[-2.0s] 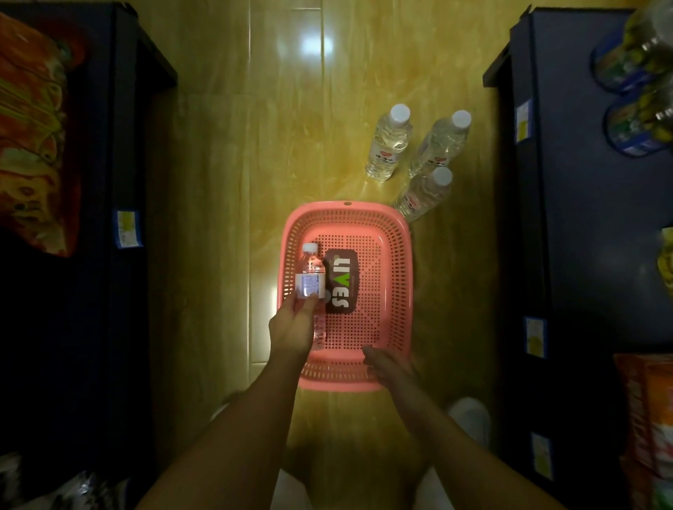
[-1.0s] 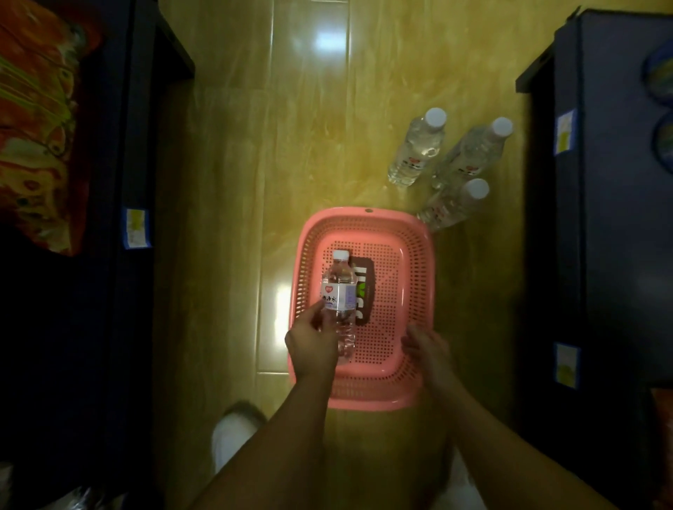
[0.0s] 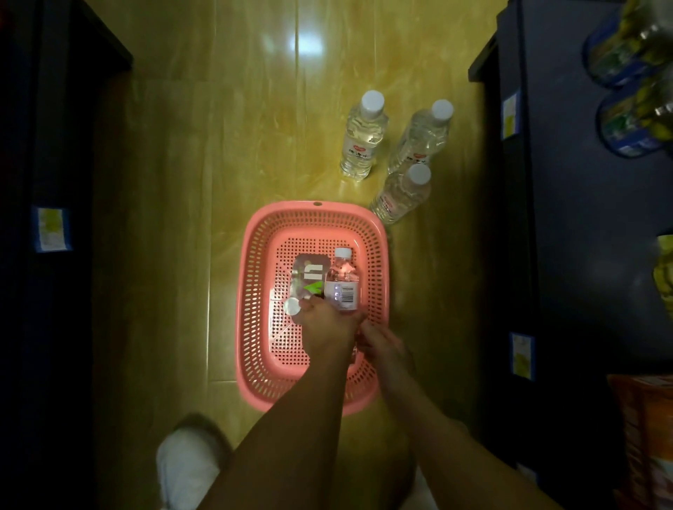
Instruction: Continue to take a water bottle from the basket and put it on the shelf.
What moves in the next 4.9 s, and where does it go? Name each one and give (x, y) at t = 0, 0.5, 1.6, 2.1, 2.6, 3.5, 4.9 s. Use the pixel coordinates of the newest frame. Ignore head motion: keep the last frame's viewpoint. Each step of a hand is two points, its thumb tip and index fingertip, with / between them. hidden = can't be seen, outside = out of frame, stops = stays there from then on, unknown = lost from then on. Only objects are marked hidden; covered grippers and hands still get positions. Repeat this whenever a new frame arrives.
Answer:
clear water bottle with white cap: (342, 300) (321, 305) hidden hidden hidden hidden hidden
left hand: (371, 305)/(322, 301) (340, 328)/(319, 317) unknown
right hand: (364, 319)/(354, 322) (362, 342)/(357, 342) unknown

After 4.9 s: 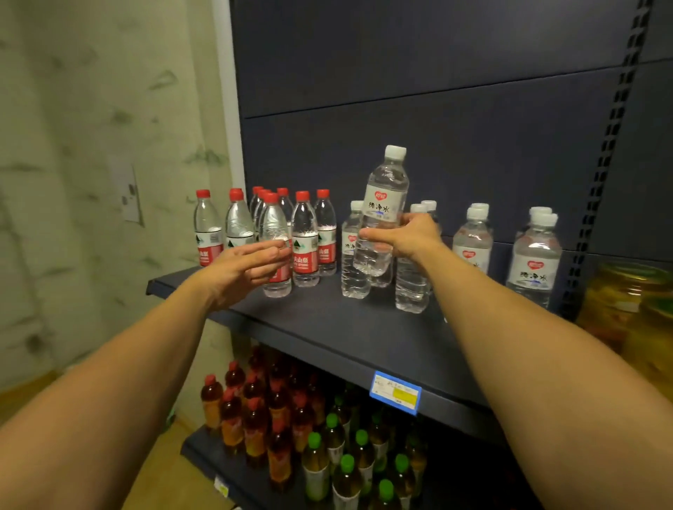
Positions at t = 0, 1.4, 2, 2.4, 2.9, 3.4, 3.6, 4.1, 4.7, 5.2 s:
clear water bottle with white cap: (382, 212) (334, 258) (332, 260) stops
left hand: (282, 253)/(286, 244) (260, 293)/(261, 282) (252, 280)/(250, 272) (206, 283)/(207, 276) (48, 309)/(46, 308) outside outside outside outside outside
right hand: (361, 231)/(378, 223) (315, 279)/(339, 265) (313, 284)/(352, 270) (310, 212)/(347, 202) (116, 272)/(167, 236) (40, 426)/(105, 376) (67, 480)/(111, 434) outside outside outside

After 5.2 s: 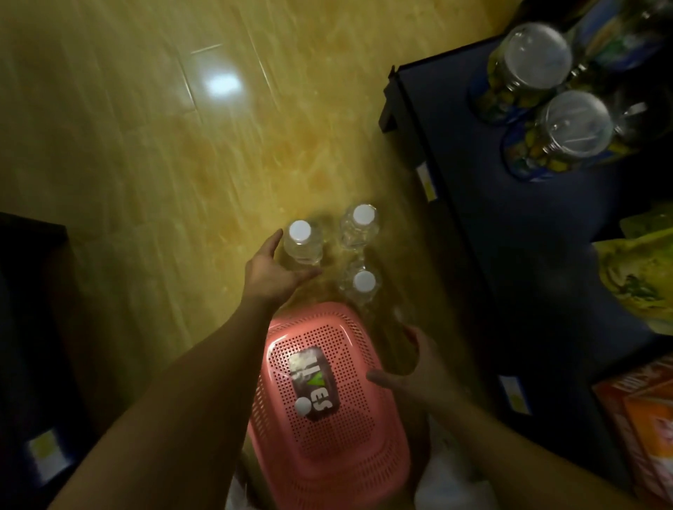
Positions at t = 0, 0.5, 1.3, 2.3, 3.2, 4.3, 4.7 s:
clear water bottle with white cap: (303, 243) (297, 238) (184, 245) hidden hidden hidden hidden
left hand: (324, 269)/(284, 232) (323, 257)/(296, 229) (217, 242)/(200, 237) unknown
right hand: (364, 374)/(405, 320) (376, 392)/(409, 338) (364, 477)/(406, 379) unknown

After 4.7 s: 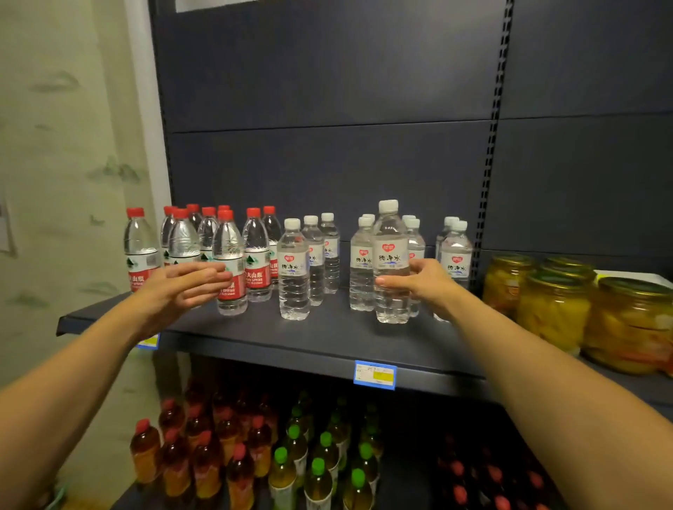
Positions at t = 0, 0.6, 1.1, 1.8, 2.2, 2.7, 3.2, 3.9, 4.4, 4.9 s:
clear water bottle with white cap: (390, 263) (361, 266) (356, 272) (340, 278) hidden hidden hidden hidden hidden hidden
left hand: (218, 273)/(225, 266) (155, 339)/(178, 318) (150, 352)/(171, 335) (43, 339)/(57, 331) outside outside outside outside outside outside
right hand: (373, 283)/(387, 271) (344, 281)/(363, 271) (341, 292)/(354, 280) (312, 161)/(337, 163) (113, 311)/(138, 271) outside outside outside outside outside

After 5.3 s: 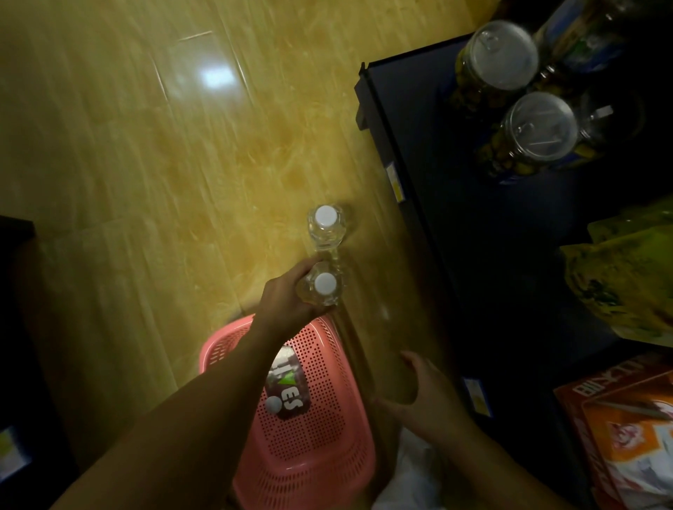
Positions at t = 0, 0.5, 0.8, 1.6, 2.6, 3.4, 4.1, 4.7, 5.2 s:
clear water bottle with white cap: (322, 284) (323, 284) (324, 280) (296, 291) hidden hidden hidden hidden hidden
left hand: (338, 306)/(323, 260) (338, 304)/(326, 261) (336, 306)/(327, 262) (316, 334)/(305, 261) unknown
right hand: (366, 397)/(400, 344) (372, 406)/(393, 354) (362, 421)/(393, 351) (356, 462)/(421, 335) unknown

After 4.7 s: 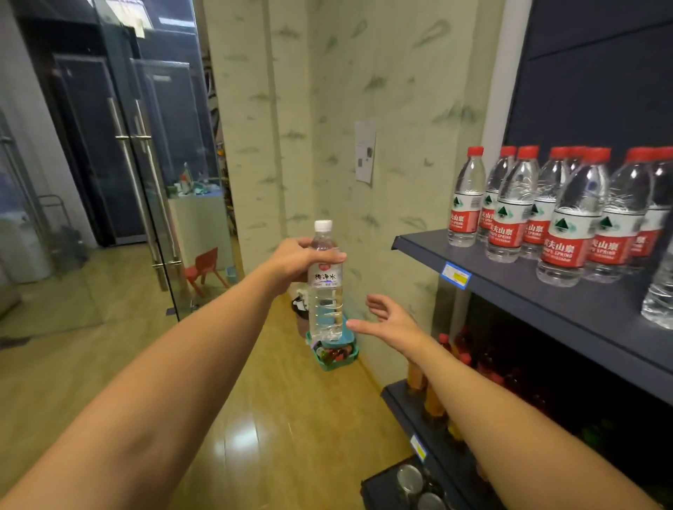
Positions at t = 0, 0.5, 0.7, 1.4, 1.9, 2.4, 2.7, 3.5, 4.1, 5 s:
clear water bottle with white cap: (325, 281) (352, 263) (364, 260) (386, 260) (453, 234) (666, 222) outside outside outside outside
left hand: (343, 261)/(335, 253) (369, 248)/(361, 234) (380, 243)/(370, 231) (384, 236)/(379, 237) (431, 233)/(428, 235) (598, 238)/(584, 236) outside outside outside outside
right hand: (347, 324)/(365, 296) (345, 292)/(357, 269) (348, 283)/(358, 262) (366, 279)/(377, 260) (430, 255)/(440, 235) (617, 250)/(641, 229) outside outside outside outside

